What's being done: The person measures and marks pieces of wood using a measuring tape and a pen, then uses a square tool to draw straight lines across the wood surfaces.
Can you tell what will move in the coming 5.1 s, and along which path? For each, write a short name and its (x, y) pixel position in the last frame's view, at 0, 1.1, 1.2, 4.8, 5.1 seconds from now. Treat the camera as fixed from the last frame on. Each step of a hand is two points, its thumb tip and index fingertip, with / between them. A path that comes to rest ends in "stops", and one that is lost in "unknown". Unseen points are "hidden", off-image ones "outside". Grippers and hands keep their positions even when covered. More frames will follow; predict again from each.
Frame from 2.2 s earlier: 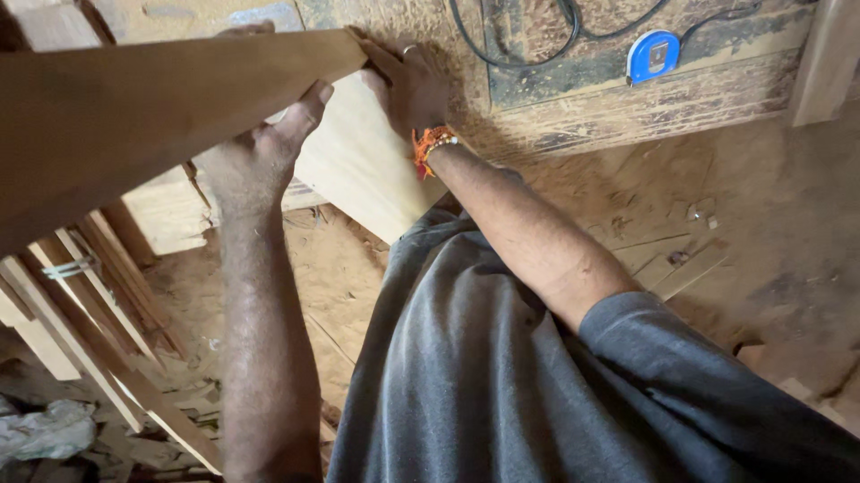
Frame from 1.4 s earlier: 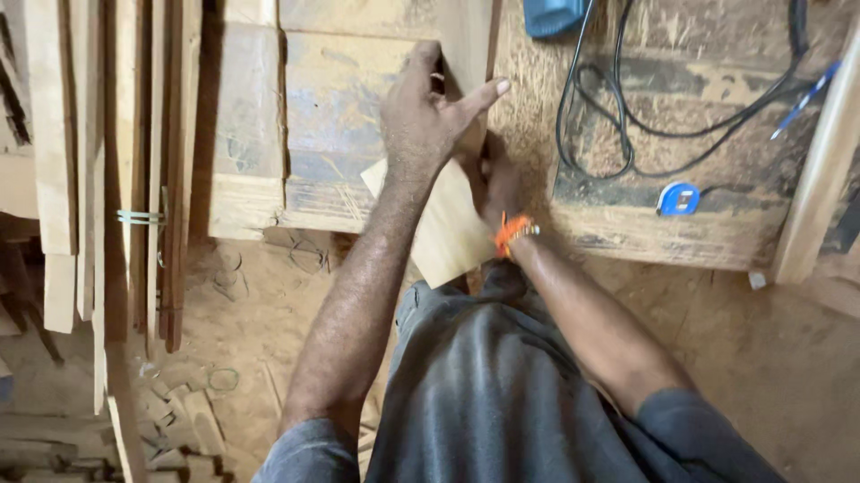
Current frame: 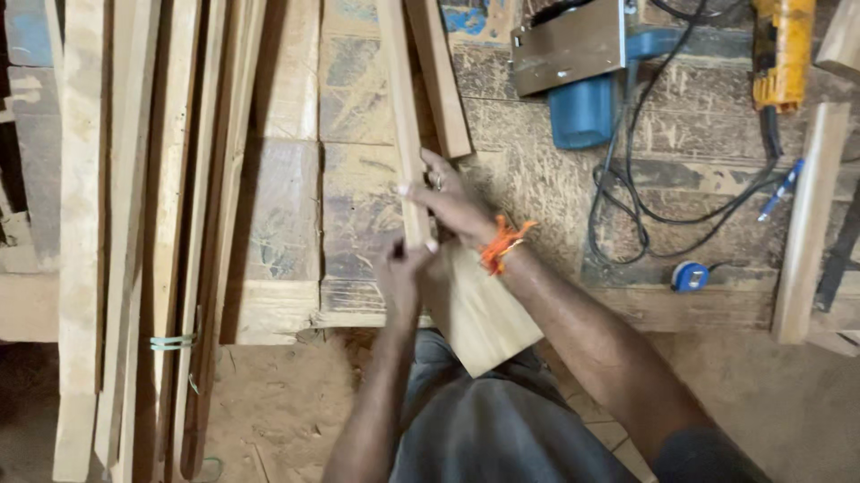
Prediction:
long wooden strip: (404, 114) (403, 254) (404, 249) hidden (457, 205)
left hand: (425, 242)/(416, 239) (394, 284)/(426, 229) (399, 289)/(436, 232) unknown
right hand: (416, 191)/(428, 158) (536, 364)/(546, 304) (533, 362)/(548, 307) (503, 246)/(506, 241) (506, 244)/(511, 232)

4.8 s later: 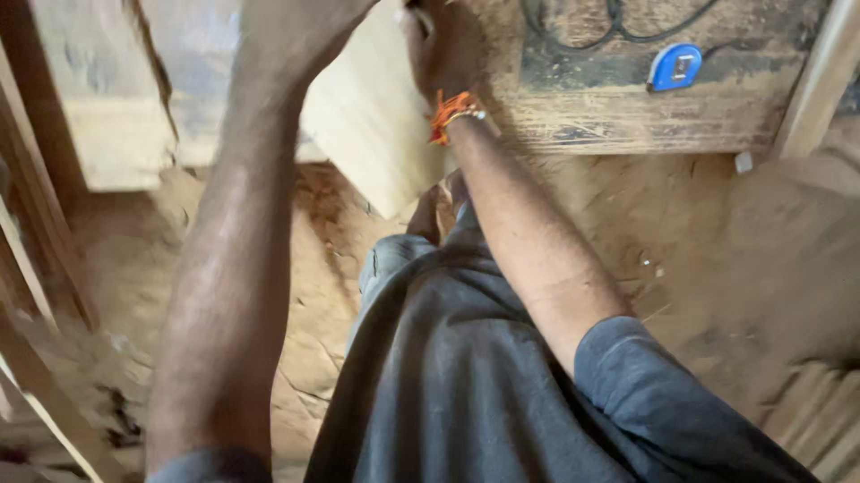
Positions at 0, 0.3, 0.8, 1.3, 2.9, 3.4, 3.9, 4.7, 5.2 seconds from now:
right hand: (404, 17)/(410, 7) (410, 13)/outside (411, 19)/outside (406, 28)/(417, 0) unknown

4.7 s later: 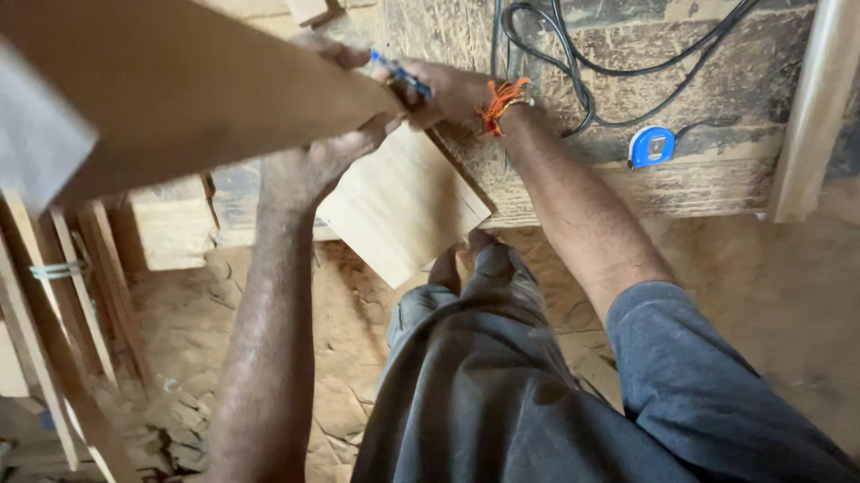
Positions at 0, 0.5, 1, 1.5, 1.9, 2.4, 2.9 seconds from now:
long wooden strip: (208, 94) (262, 129) (257, 144) (260, 138) (258, 117) (270, 94) (254, 85)
blue pen: (400, 76) (393, 86) (392, 88) (395, 87) (399, 88) (410, 97) (476, 89)
left hand: (391, 117)/(348, 55) (412, 131)/(366, 61) (407, 142)/(356, 79) (416, 132)/(362, 73) (414, 127)/(382, 76) (414, 109)/(382, 59) (390, 116)/(359, 94)
right hand: (411, 127)/(385, 81) (422, 134)/(394, 96) (424, 135)/(401, 99) (423, 132)/(398, 94) (424, 132)/(394, 93) (411, 133)/(412, 110) (454, 104)/(445, 104)

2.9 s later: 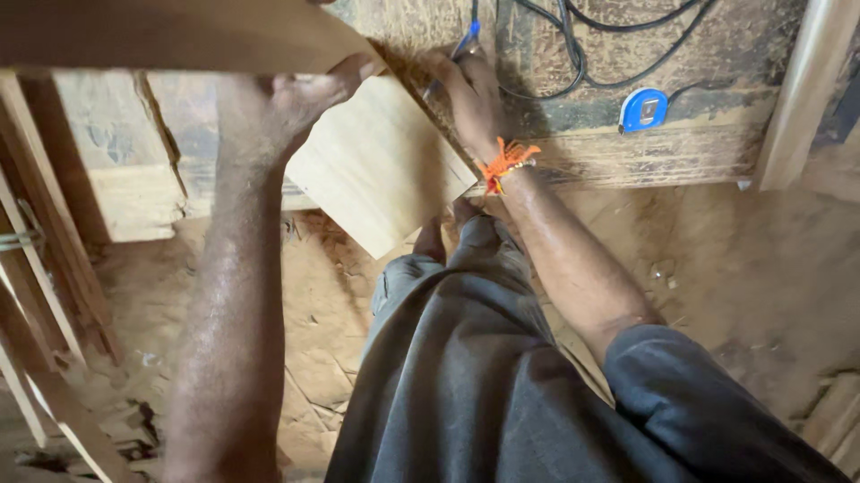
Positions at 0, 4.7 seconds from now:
long wooden strip: (202, 35) (512, 109)
blue pen: (460, 47) (590, 134)
right hand: (436, 63)/(427, 64) (514, 181)/(553, 97)

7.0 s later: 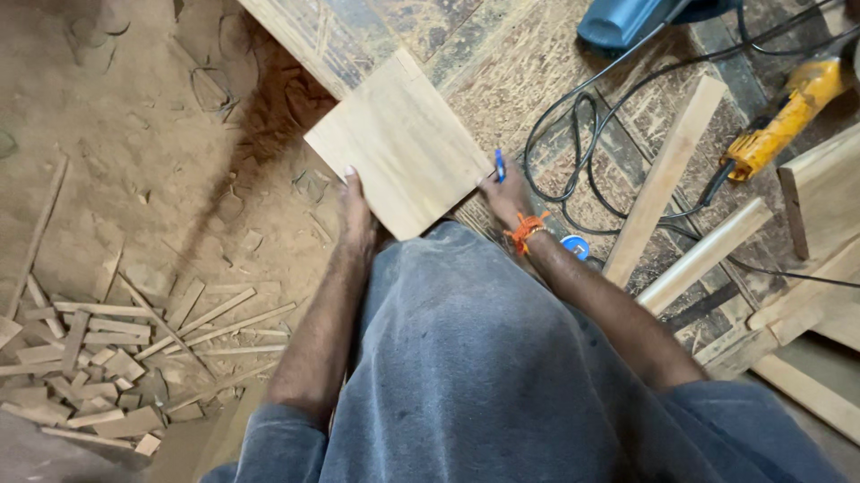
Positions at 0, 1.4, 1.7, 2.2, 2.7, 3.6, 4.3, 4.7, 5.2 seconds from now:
square wooden board: (399, 145) (424, 120) (446, 95) (437, 101) (422, 94) (419, 94) (424, 94) (441, 102) (448, 99)
blue pen: (500, 165) (522, 93) (553, 68) (491, 95) (441, 109) (444, 108) (442, 107) (745, 136) (755, 323)
left hand: (349, 169)/(364, 166) (374, 159)/(351, 133) (380, 149)/(360, 118) (385, 142)/(361, 111) (381, 133)/(349, 106) (385, 132)/(355, 99) (385, 133)/(356, 103) (380, 147)/(354, 118) (385, 137)/(365, 105)
right hand: (480, 180)/(495, 167) (491, 99)/(508, 100) (522, 77)/(541, 64) (487, 90)/(483, 84) (412, 117)/(417, 103) (407, 115)/(404, 112) (407, 111)/(404, 108) (700, 139)/(705, 127) (726, 316)/(741, 320)

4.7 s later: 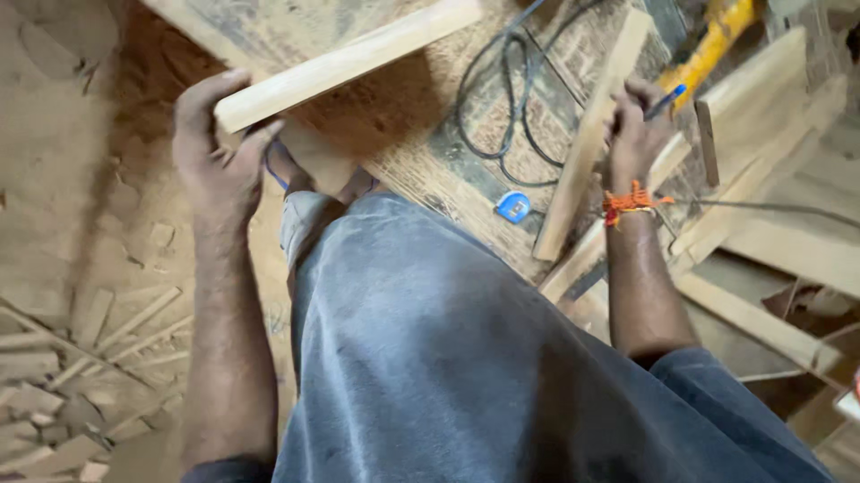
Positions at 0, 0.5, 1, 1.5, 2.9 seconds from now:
square wooden board: (349, 64) (360, 58) (380, 36) (384, 30) (359, 15)
blue pen: (664, 102) (656, 269) (635, 288) (703, 276) (364, 44)
dark metal try square: (586, 279) (586, 279) (686, 277) (797, 244) (315, 26)
left hand: (276, 123)/(233, 87) (281, 109)/(246, 69) (277, 96)/(253, 62) (284, 98)/(273, 63) (321, 122)/outside
right hand: (624, 104)/(628, 91) (634, 265)/(645, 266) (619, 280)/(623, 291) (668, 270)/(675, 266) (322, 83)/(324, 73)

